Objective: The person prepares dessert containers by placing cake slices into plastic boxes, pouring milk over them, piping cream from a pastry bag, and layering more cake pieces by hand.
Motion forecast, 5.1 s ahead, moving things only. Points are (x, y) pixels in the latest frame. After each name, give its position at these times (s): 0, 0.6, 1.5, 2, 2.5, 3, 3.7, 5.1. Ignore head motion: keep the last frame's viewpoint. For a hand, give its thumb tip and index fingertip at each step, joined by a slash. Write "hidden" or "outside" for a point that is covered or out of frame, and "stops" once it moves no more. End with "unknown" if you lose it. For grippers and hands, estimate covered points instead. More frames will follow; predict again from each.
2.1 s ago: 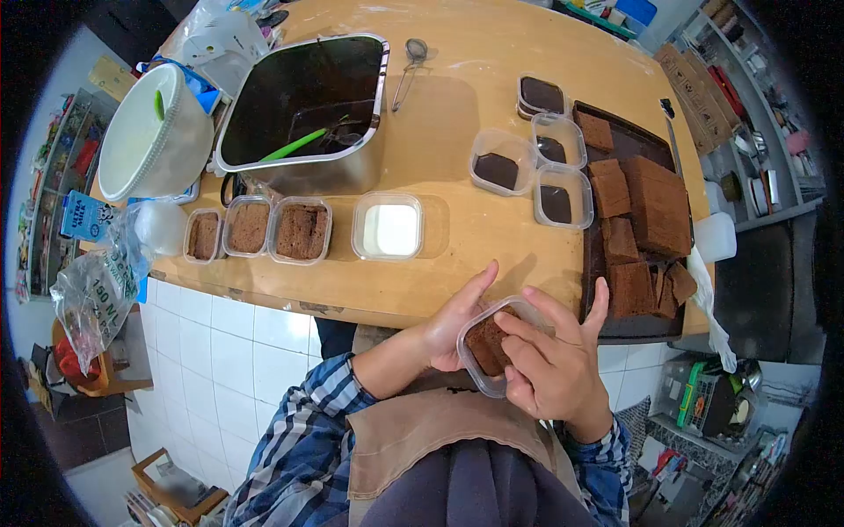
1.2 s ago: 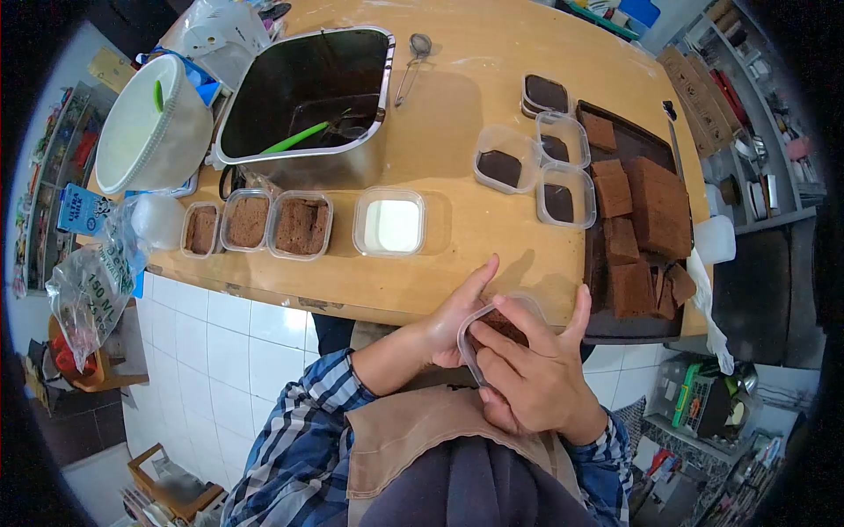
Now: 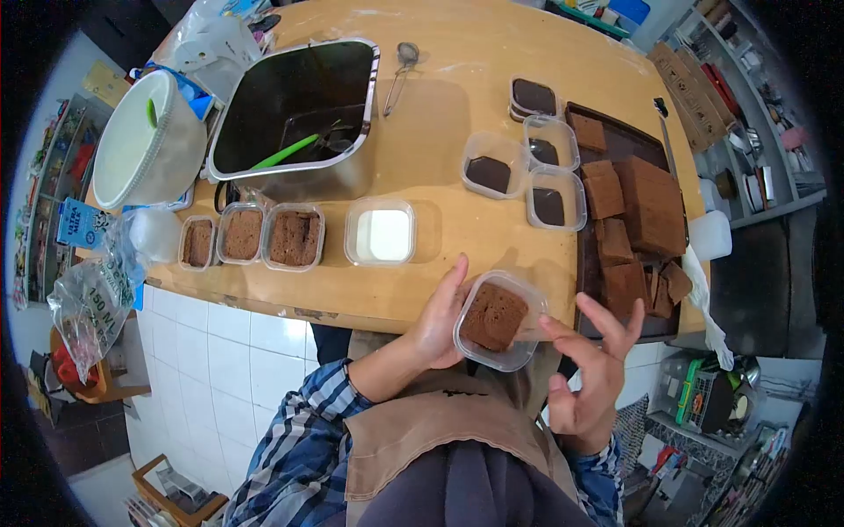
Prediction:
clear plastic box with chocolate cake: (500, 320) (504, 325) (494, 331) (501, 329) (505, 329) (462, 319) (327, 317) (438, 311)
clear plastic box of milk: (381, 233) (381, 233) (381, 233) (381, 233) (381, 233) (381, 233) (379, 235) (459, 267)
left hand: (456, 257)/(520, 286) (445, 270)/(510, 279) (450, 259)/(523, 290) (460, 249)/(529, 295) (462, 248)/(530, 296) (409, 265)/(481, 286) (256, 304)/(329, 279) (387, 257)/(453, 246)
right hand: (556, 379)/(556, 343) (516, 363)/(523, 334) (498, 364)/(501, 326) (507, 385)/(493, 349) (516, 392)/(501, 350) (563, 328)/(569, 287) (408, 228)/(407, 223) (510, 278)/(513, 237)

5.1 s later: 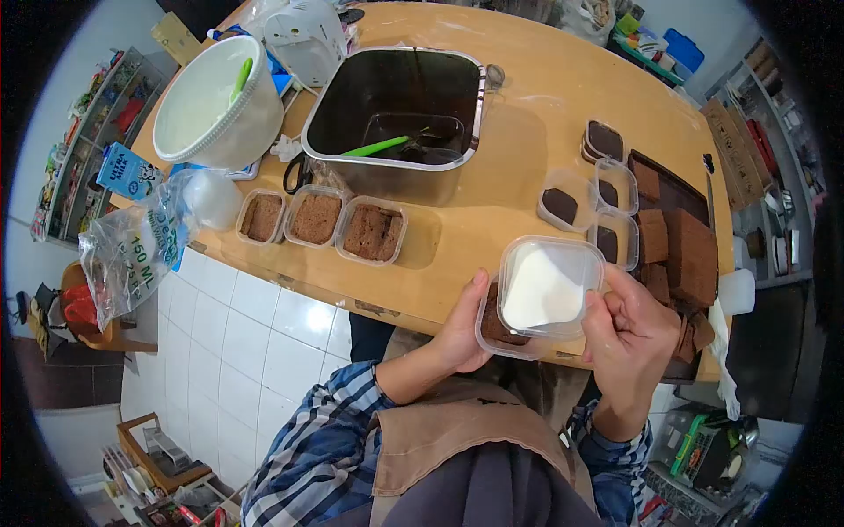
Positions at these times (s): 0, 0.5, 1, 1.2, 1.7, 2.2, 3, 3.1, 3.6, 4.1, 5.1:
clear plastic box with chocolate cake: (506, 324) (507, 328) (507, 327) (507, 328) (518, 333) (515, 329) (503, 319) (508, 323) (515, 337) (519, 345) (494, 325)
clear plastic box of milk: (550, 286) (549, 288) (549, 289) (550, 290) (562, 271) (583, 270) (577, 298) (576, 296) (577, 286) (576, 278) (565, 315)
left hand: (472, 267)/(526, 267) (477, 265)/(533, 269) (479, 267)/(531, 265) (479, 265)/(532, 266) (482, 277)/(535, 284) (468, 276)/(527, 292) (462, 267)/(524, 277) (466, 270)/(524, 281) (478, 283)/(532, 295) (481, 288)/(535, 300) (453, 276)/(516, 283)
right hand: (588, 302)/(597, 267) (596, 299)/(599, 264) (589, 307)/(598, 270) (591, 307)/(601, 269) (606, 287)/(614, 252) (623, 290)/(631, 260) (619, 313)/(629, 279) (618, 313)/(628, 279) (615, 306)/(624, 272) (610, 304)/(622, 268) (606, 330)/(616, 297)

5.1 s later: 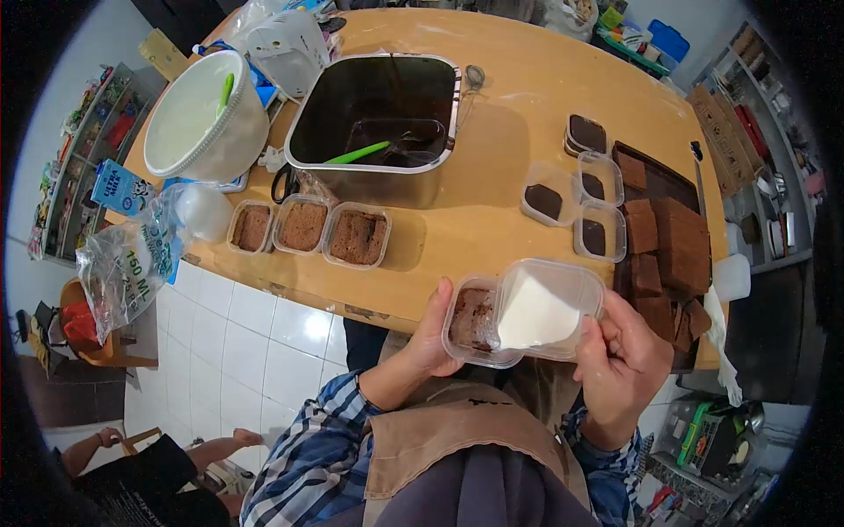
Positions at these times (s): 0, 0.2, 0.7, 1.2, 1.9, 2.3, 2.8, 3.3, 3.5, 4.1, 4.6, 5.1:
clear plastic box with chocolate cake: (480, 323) (479, 323) (397, 306) (410, 304) (495, 312) (493, 306) (494, 308) (557, 324) (549, 321) (537, 314) (509, 310) (503, 327)
clear plastic box of milk: (547, 308) (541, 292) (487, 228) (484, 198) stops
piping bag of white cream: (716, 324) (716, 324) (716, 324) (716, 324) (716, 324) (719, 330) (765, 360) (665, 367) (640, 358) (640, 356) (663, 356) (656, 355)
left hand: (436, 275)/(501, 280) (432, 279)/(496, 282) (340, 283)/(404, 272) (364, 283)/(412, 272) (464, 282)/(506, 283) (466, 275)/(505, 277) (466, 279)/(509, 280) (533, 310)/(545, 278) (513, 301)/(536, 279) (510, 299)/(531, 275) (509, 289)/(519, 276) (523, 306)/(509, 286)
right hand: (591, 321)/(599, 287) (580, 304)/(583, 272) (515, 235)/(509, 230) (502, 230)/(513, 211) (726, 380)/(724, 378) (727, 341)/(721, 337) (783, 393)/(779, 365) (745, 406)/(704, 409) (713, 417)/(667, 408) (729, 401)/(683, 407) (737, 361)/(705, 392) (732, 358)/(700, 388)

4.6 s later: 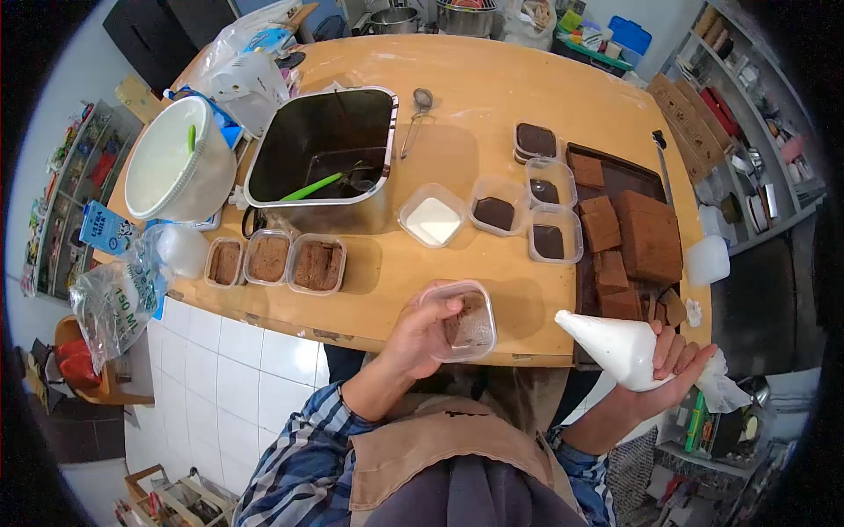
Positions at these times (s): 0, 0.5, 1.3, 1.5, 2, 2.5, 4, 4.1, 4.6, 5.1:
clear plastic box with chocolate cake: (458, 321) (454, 338) (465, 324) (468, 326) (485, 335) (485, 340) (483, 346) (482, 347) stops
piping bag of white cream: (625, 350) (620, 351) (597, 349) (588, 347) (564, 365) (537, 359) (533, 363) (533, 365) (524, 376) (529, 378)
left hand: (454, 301)/(466, 287) (471, 316)/(457, 298) (433, 288)/(480, 288) (424, 279)/(492, 290) (447, 291)/(487, 297) (435, 292)/(484, 299) (428, 294)/(487, 307) (427, 294)/(487, 308) (419, 290)/(479, 306) (417, 286)/(478, 308)
right hand: (712, 344)/(678, 381) (707, 343)/(674, 378) (696, 334)/(662, 373) (691, 328)/(658, 365) (680, 403)/(630, 413) (622, 428)/(579, 412) (590, 421)/(581, 411) (590, 422)/(583, 411) (574, 426)/(579, 417) (597, 417)/(592, 415)

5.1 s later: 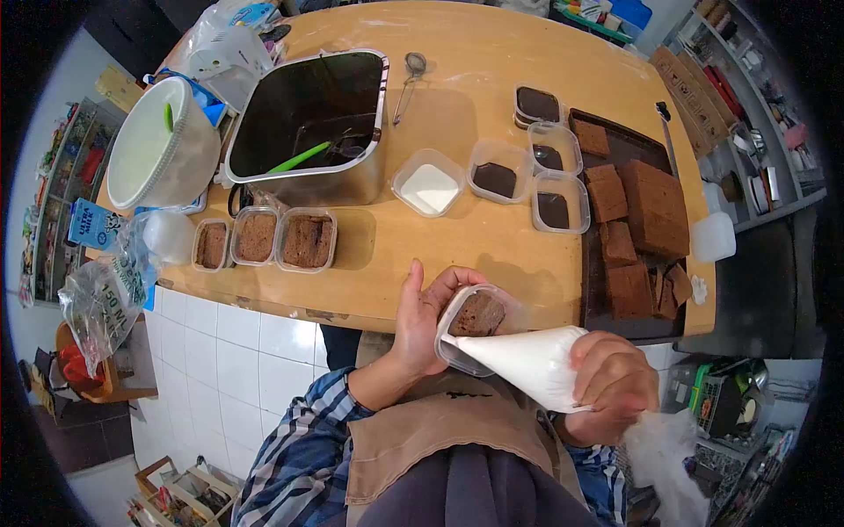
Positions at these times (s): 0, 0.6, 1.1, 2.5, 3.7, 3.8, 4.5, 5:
clear plastic box with chocolate cake: (480, 328) (509, 368) (533, 338) (491, 323) (490, 326) (489, 328) (490, 326) (489, 318)
piping bag of white cream: (543, 365) (617, 294) (605, 289) (561, 342) (545, 351) (544, 353) (549, 346) (553, 332)
left hand: (414, 260)/(481, 282) (459, 307)/(548, 321) (467, 276)/(566, 273) (419, 250)/(515, 275) (435, 246)/(516, 280) (432, 246)/(515, 282) (441, 248)/(508, 282) (447, 244)/(504, 279)
right hand: (617, 409)/(608, 403) (704, 287)/(677, 318) (648, 319)/(635, 283) (661, 316)/(615, 352) (602, 316)/(588, 348) (598, 317)/(588, 347) (576, 301)/(584, 336) (571, 299)/(580, 318)

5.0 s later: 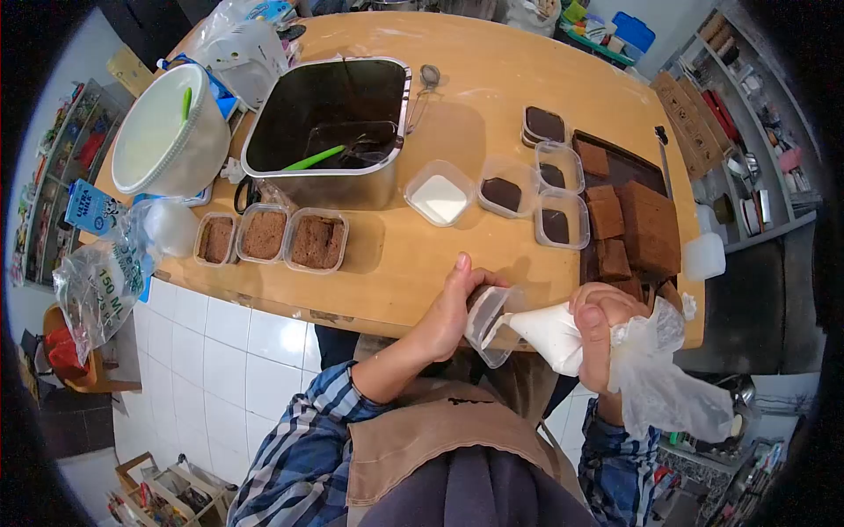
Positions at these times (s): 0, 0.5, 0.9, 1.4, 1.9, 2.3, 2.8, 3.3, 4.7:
piping bag of white cream: (561, 336) (564, 333) (560, 329) (558, 334) (561, 342) (596, 355) (566, 346) (556, 358) (574, 342)
left hand: (459, 252)/(509, 289) (460, 251)/(508, 286) (457, 251)/(506, 287) (451, 251)/(505, 284) (449, 253)/(503, 285) (422, 252)/(505, 279) (429, 260)/(511, 287) stops
right hand: (580, 305)/(585, 324) (575, 311)/(589, 328) (594, 308)/(595, 323) (573, 313)/(589, 333) (583, 313)/(590, 332) (696, 340)/(643, 364) (652, 355)/(602, 359) (636, 364)/(599, 371) (637, 330)/(611, 354)

